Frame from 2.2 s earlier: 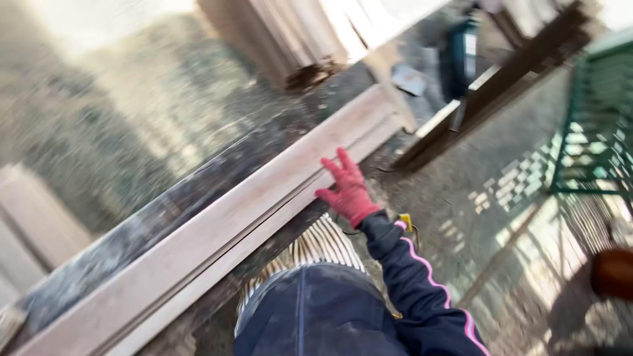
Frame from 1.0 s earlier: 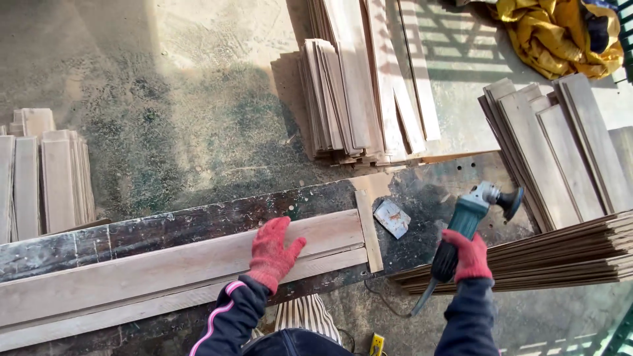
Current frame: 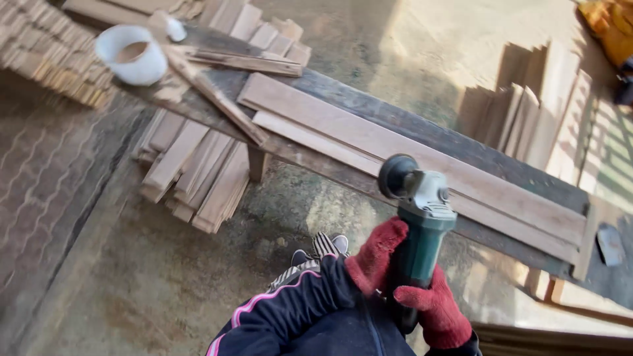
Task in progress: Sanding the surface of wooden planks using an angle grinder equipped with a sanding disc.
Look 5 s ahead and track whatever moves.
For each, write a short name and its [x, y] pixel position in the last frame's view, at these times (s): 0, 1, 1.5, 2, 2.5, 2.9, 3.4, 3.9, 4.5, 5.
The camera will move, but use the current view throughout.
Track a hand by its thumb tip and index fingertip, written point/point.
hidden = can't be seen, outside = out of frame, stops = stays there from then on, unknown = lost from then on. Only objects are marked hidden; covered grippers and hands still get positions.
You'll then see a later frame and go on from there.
teal angle grinder with sanding disc: [420, 235] [376, 192] [341, 156] [353, 155] [381, 166] [366, 163] [336, 153] [302, 138] [263, 121] [273, 125]
left hand: [403, 231]/[415, 228] [399, 218]/[395, 197] [361, 192]/[362, 183] [377, 188]/[368, 181] [402, 206]/[390, 195] [388, 202]/[380, 191] [364, 189]/[357, 179] [334, 169]/[329, 163] [300, 150]/[296, 147] [308, 155]/[302, 153]
right hand: [403, 298]/[398, 261] [373, 253]/[383, 230] [330, 230]/[341, 217] [336, 215]/[352, 212] [360, 219]/[374, 216] [347, 213]/[361, 210] [325, 203]/[338, 200] [295, 186]/[311, 183] [260, 172]/[278, 167] [270, 178]/[288, 171]

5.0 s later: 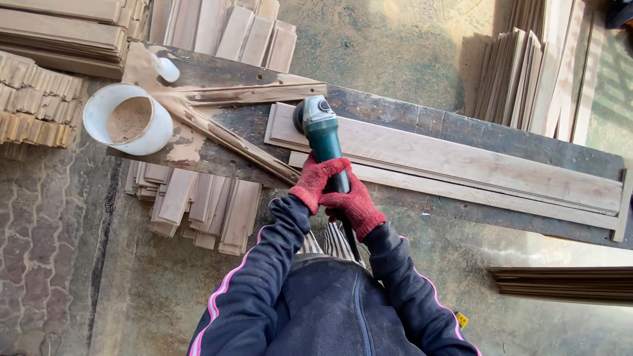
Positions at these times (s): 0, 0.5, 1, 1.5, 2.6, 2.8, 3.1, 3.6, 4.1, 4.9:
teal angle grinder with sanding disc: [324, 141] [402, 162] [448, 186] [371, 166] [396, 169] [358, 155] [305, 138] [402, 164] [314, 153] [429, 177]
left hand: [348, 159]/[333, 151] [415, 186]/[400, 171] [457, 214]/[440, 195] [393, 191]/[377, 176] [407, 193]/[394, 177] [375, 176]/[362, 165] [331, 154]/[316, 150] [415, 189]/[400, 175] [337, 168]/[321, 161] [437, 201]/[424, 185]
right hand: [319, 200]/[333, 185] [382, 213]/[395, 203] [417, 228]/[428, 222] [356, 221]/[368, 210] [370, 220]/[384, 211] [343, 211]/[357, 197] [305, 197]/[318, 182] [374, 215]/[387, 207] [312, 212]/[326, 193] [402, 226]/[415, 216]

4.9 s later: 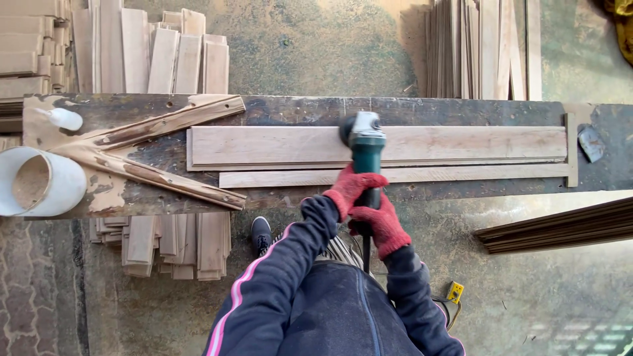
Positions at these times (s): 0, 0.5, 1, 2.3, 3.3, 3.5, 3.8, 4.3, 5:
teal angle grinder with sanding disc: [367, 157] [390, 163] [306, 159] [242, 144] [246, 156] [296, 149] [354, 152] [289, 157] [294, 161]
left hand: [381, 179]/[369, 164] [405, 187]/[391, 172] [329, 175]/[319, 166] [273, 155]/[266, 149] [277, 166]/[268, 160] [319, 166]/[311, 156] [372, 176]/[361, 162] [316, 174]/[305, 163] [320, 179]/[310, 167]
right hand: [346, 212]/[360, 199] [362, 217]/[375, 206] [298, 219]/[310, 203] [253, 205]/[262, 189] [257, 217]/[266, 197] [287, 209]/[301, 191] [331, 209]/[342, 199] [283, 224]/[295, 206] [287, 227]/[300, 208]

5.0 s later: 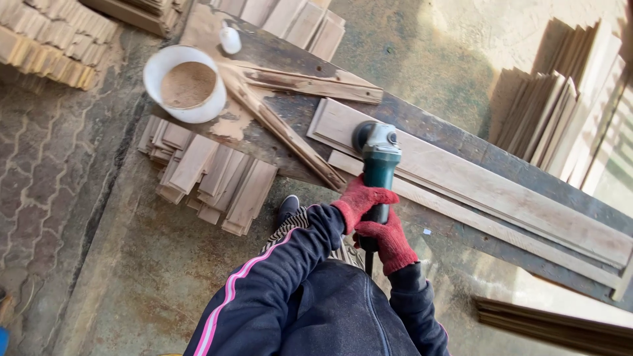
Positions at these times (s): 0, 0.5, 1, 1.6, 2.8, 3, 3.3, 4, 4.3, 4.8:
teal angle grinder with sanding disc: [379, 170] [439, 198] [388, 181] [373, 182] [423, 196] [398, 186] [357, 166] [381, 161] [410, 169] [377, 157]
left hand: [396, 197]/[382, 181] [446, 229]/[432, 211] [399, 210]/[388, 193] [385, 209]/[373, 194] [439, 230]/[420, 211] [414, 216]/[399, 198] [378, 191]/[362, 178] [400, 185]/[385, 171] [426, 196]/[410, 182] [392, 180]/[379, 168]
right hand: [352, 228]/[365, 215] [400, 238]/[411, 233] [356, 235]/[370, 224] [351, 235]/[365, 223] [386, 244]/[398, 235] [365, 236]/[378, 225] [338, 223]/[351, 209] [367, 218]/[376, 206] [387, 226]/[397, 214] [358, 212]/[368, 200]

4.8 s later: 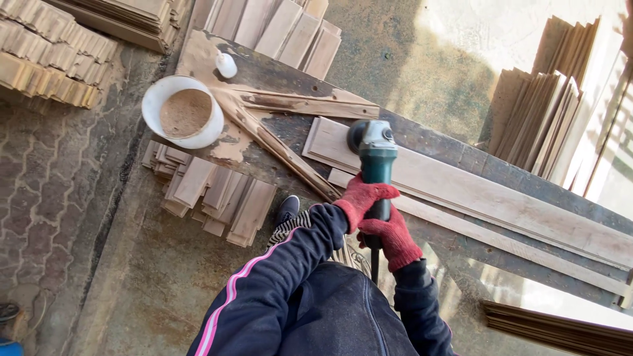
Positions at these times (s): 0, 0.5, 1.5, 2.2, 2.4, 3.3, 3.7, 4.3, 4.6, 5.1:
teal angle grinder with sanding disc: [377, 168] [358, 168] [426, 191] [340, 172] [352, 168] [398, 199] [365, 190] [380, 195] [352, 185] [398, 199]
left hand: [393, 192]/[379, 178] [378, 190]/[363, 179] [440, 221]/[424, 203] [368, 194]/[353, 183] [377, 189]/[361, 177] [412, 224]/[398, 208] [388, 211]/[372, 203] [397, 213]/[382, 202] [375, 202]/[359, 195] [411, 220]/[396, 207]
right hand: [357, 227]/[368, 213] [344, 227]/[356, 213] [392, 247]/[405, 235] [335, 236]/[345, 218] [342, 231]/[352, 215] [370, 253]/[383, 240] [356, 253]/[368, 236] [361, 253]/[374, 238] [347, 247]/[359, 228] [372, 252]/[384, 243]

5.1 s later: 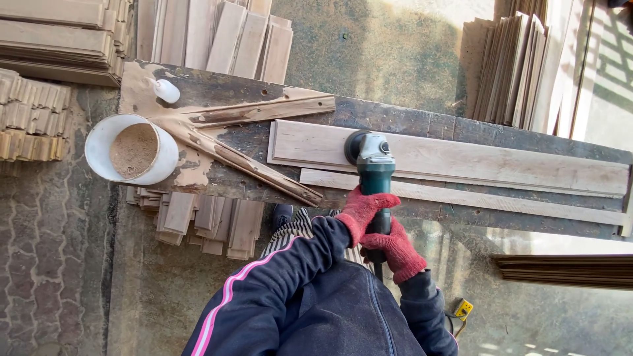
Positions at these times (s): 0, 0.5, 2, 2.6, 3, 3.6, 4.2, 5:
teal angle grinder with sanding disc: [375, 180] [306, 165] [329, 164] [390, 180] [411, 188] [307, 183] [358, 183] [387, 166]
left hand: [393, 198]/[378, 188] [335, 175]/[322, 172] [353, 180]/[338, 173] [405, 199]/[395, 186] [427, 207]/[414, 197] [336, 192]/[328, 187] [375, 198]/[367, 193] [391, 177]/[387, 176]
right hand: [358, 239]/[370, 227] [311, 228]/[321, 207] [326, 227]/[337, 208] [371, 237]/[382, 225] [388, 248]/[396, 237] [312, 250]/[322, 224] [345, 236]/[357, 229] [392, 214]/[392, 207]

